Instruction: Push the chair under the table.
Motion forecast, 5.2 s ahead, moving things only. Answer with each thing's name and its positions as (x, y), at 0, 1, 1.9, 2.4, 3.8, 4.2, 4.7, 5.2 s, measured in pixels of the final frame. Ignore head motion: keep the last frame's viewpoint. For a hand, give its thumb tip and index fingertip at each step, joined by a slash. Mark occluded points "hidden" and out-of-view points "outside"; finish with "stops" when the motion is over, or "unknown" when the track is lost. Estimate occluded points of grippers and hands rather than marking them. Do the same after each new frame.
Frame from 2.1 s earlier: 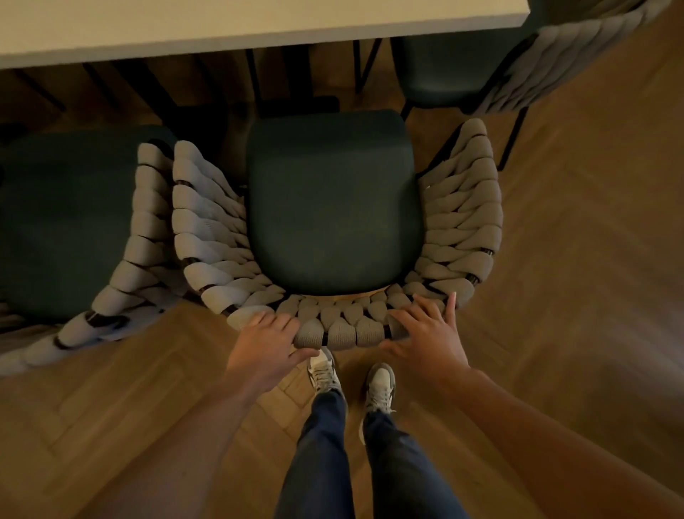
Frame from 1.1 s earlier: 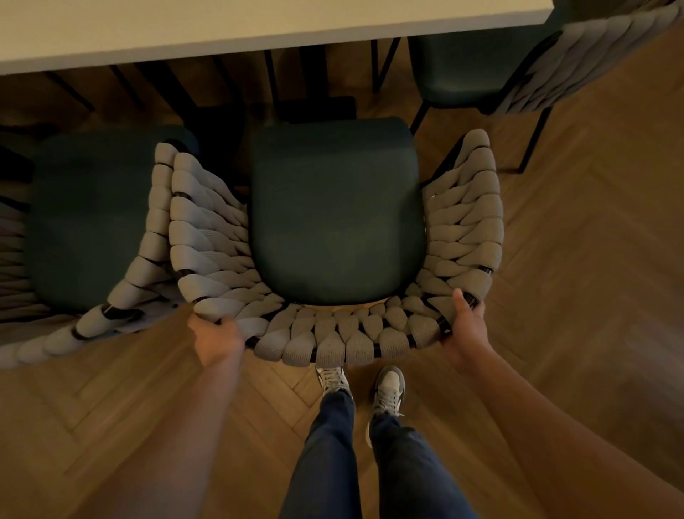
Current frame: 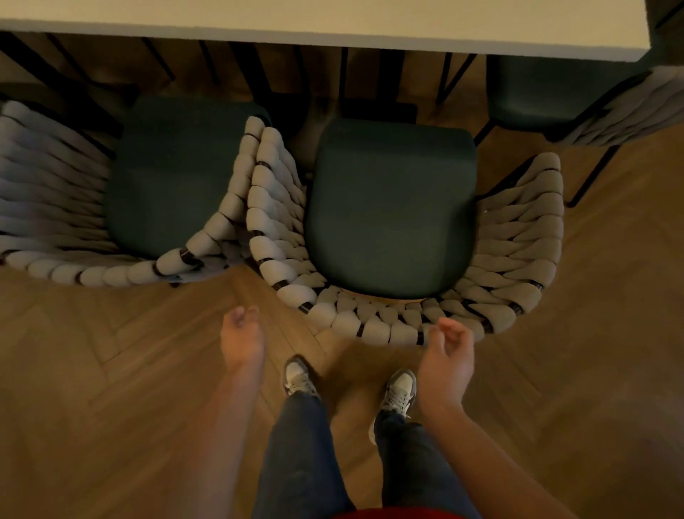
green-seat chair with woven back: (173, 190) (159, 185) (152, 185) (144, 184) (165, 190) (156, 187) (154, 180) (154, 180)
left hand: (253, 309)/(248, 309) (13, 241)/outside outside outside outside (19, 233)/outside (215, 276)/(211, 270) (283, 251)/(253, 252)
right hand: (436, 329)/(442, 315) (185, 234)/(228, 238) (173, 235)/(208, 233) (158, 232)/(192, 229) (175, 233)/(206, 234) (204, 253)/(238, 260) (360, 329)/(375, 336) (477, 307)/(494, 319)

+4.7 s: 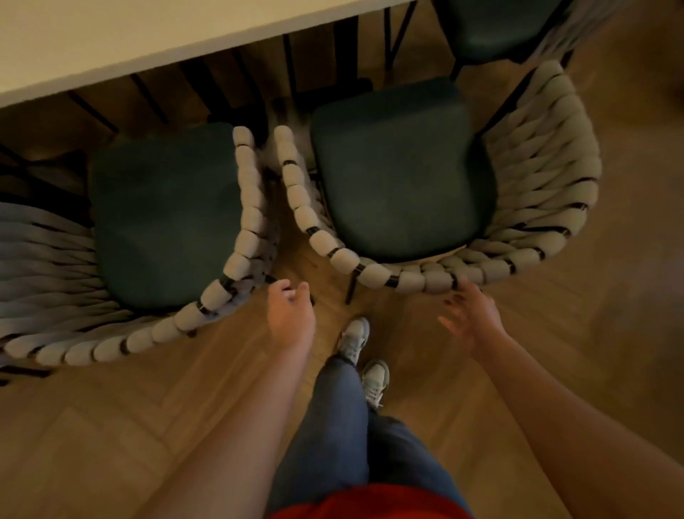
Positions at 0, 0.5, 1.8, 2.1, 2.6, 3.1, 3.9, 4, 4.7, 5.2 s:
green-seat chair with woven back: (408, 184) (409, 183) (390, 175) (392, 173) (396, 173) (403, 172) stops
left hand: (300, 282)/(289, 279) (346, 238)/(312, 251) (332, 239)/(302, 251) (337, 237)/(309, 250) (343, 236)/(315, 247) (350, 235)/(321, 246) (349, 235)/(322, 247) (349, 235)/(319, 247) (388, 278)/(387, 274) (254, 343)/(262, 340)
right hand: (457, 278)/(463, 284) (550, 219)/(562, 227) (537, 192)/(548, 187) (540, 188)/(551, 182) (544, 190)/(554, 186) (553, 189)/(563, 184) (555, 187)/(564, 183) (557, 184)/(564, 183) (544, 236)/(541, 232) (401, 301)/(403, 292)

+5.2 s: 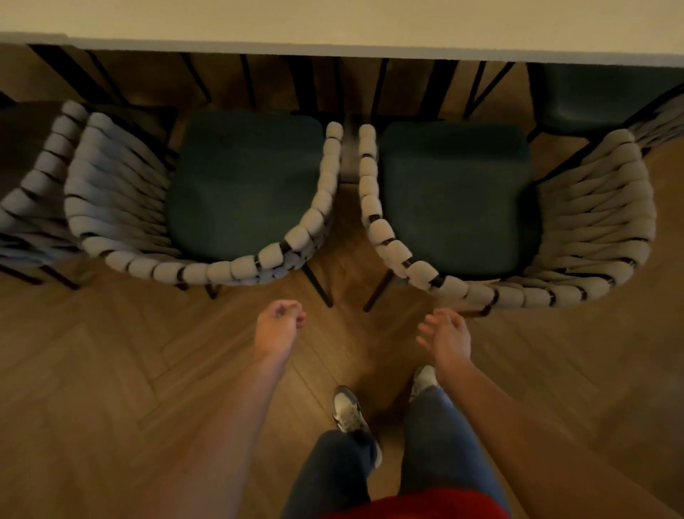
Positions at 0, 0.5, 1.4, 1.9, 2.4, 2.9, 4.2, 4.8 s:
grey-seat chair with woven back: (24, 166) (24, 166) (24, 166) (24, 166) (24, 166) (24, 166) (24, 166) (16, 179)
left hand: (296, 306)/(303, 305) (144, 279)/(139, 292) (105, 235)/(87, 223) (108, 240)/(98, 227) (101, 242)/(83, 230) (106, 239)/(88, 227) outside outside
right hand: (437, 314)/(439, 308) (290, 259)/(311, 258) (260, 251)/(301, 249) (270, 256)/(303, 250) (266, 256)/(303, 250) (270, 250)/(303, 243) (90, 285)/(92, 287) outside/(36, 214)

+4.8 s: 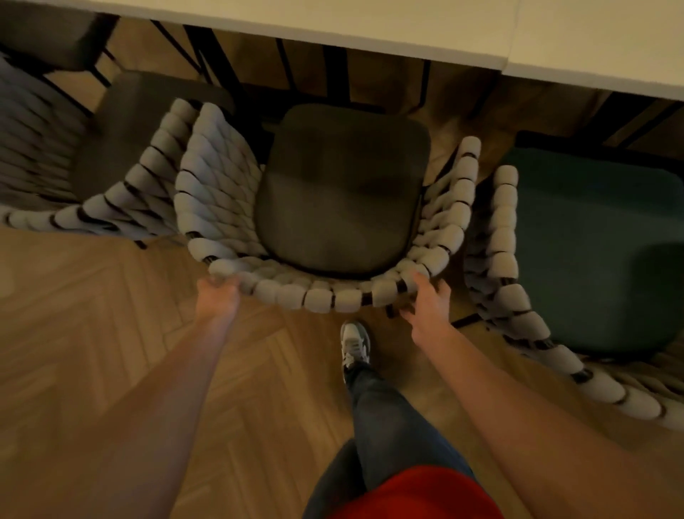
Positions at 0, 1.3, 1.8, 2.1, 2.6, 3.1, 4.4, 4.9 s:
grey-seat chair with woven back: (340, 203) (322, 200) (321, 198) (322, 199) (324, 200) (321, 201) (324, 196) (324, 196)
grey-seat chair with woven back: (126, 150) (126, 150) (126, 150) (126, 150) (126, 150) (126, 150) (121, 145) (112, 148)
left hand: (236, 274)/(221, 280) (192, 218)/(171, 209) (190, 214)/(173, 206) (191, 214)/(173, 206) (193, 217)/(178, 209) (179, 230)/(163, 221) outside outside
right hand: (413, 272)/(439, 276) (365, 270)/(408, 269) (363, 271)/(404, 272) (362, 273)/(405, 273) (364, 273)/(404, 273) (369, 275)/(397, 285) (118, 179)/(158, 192) (97, 197)/(133, 205)

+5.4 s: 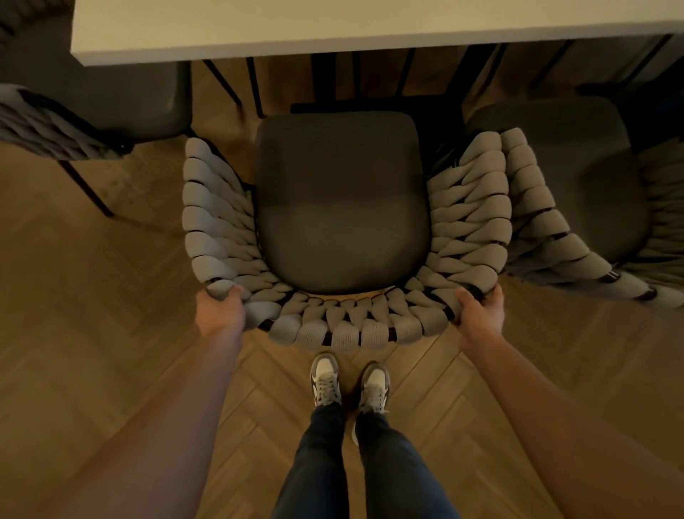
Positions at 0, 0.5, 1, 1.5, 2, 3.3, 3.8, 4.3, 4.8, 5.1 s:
grey-seat chair with woven back: (343, 217) (335, 225) (333, 224) (329, 228) (318, 224) (324, 223) (328, 220) stops
left hand: (238, 286)/(216, 289) (224, 299)/(203, 304) (225, 298)/(200, 304) (226, 312)/(202, 314) (215, 311)/(194, 312) (221, 304)/(200, 303) (226, 297)/(204, 294) (227, 298)/(208, 296) stops
right hand: (459, 288)/(483, 275) (449, 300)/(470, 285) (448, 299)/(471, 283) (447, 299)/(469, 281) (435, 294)/(456, 276) (443, 296)/(474, 284) (446, 291)/(474, 277) (449, 291)/(472, 276) (454, 290)/(479, 275) (449, 290)/(473, 274)

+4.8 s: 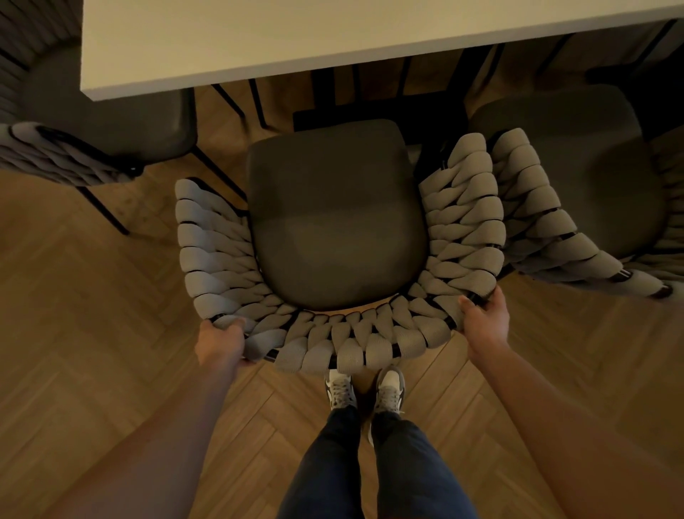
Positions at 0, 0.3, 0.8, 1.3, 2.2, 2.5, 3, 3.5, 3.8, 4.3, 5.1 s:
grey-seat chair with woven back: (98, 116) (98, 116) (98, 116) (98, 116) (98, 116) (98, 116) (98, 116) (98, 116) (98, 116) (102, 104) (112, 110)
left hand: (243, 322)/(220, 321) (241, 318)/(219, 316) (240, 326)/(208, 324) (194, 349)/(203, 345) outside outside outside outside outside outside outside
right hand: (461, 297)/(486, 280) (455, 297)/(480, 279) (464, 297)/(501, 287) (316, 323)/(333, 293) (1, 200)/(20, 188) outside outside outside outside outside outside

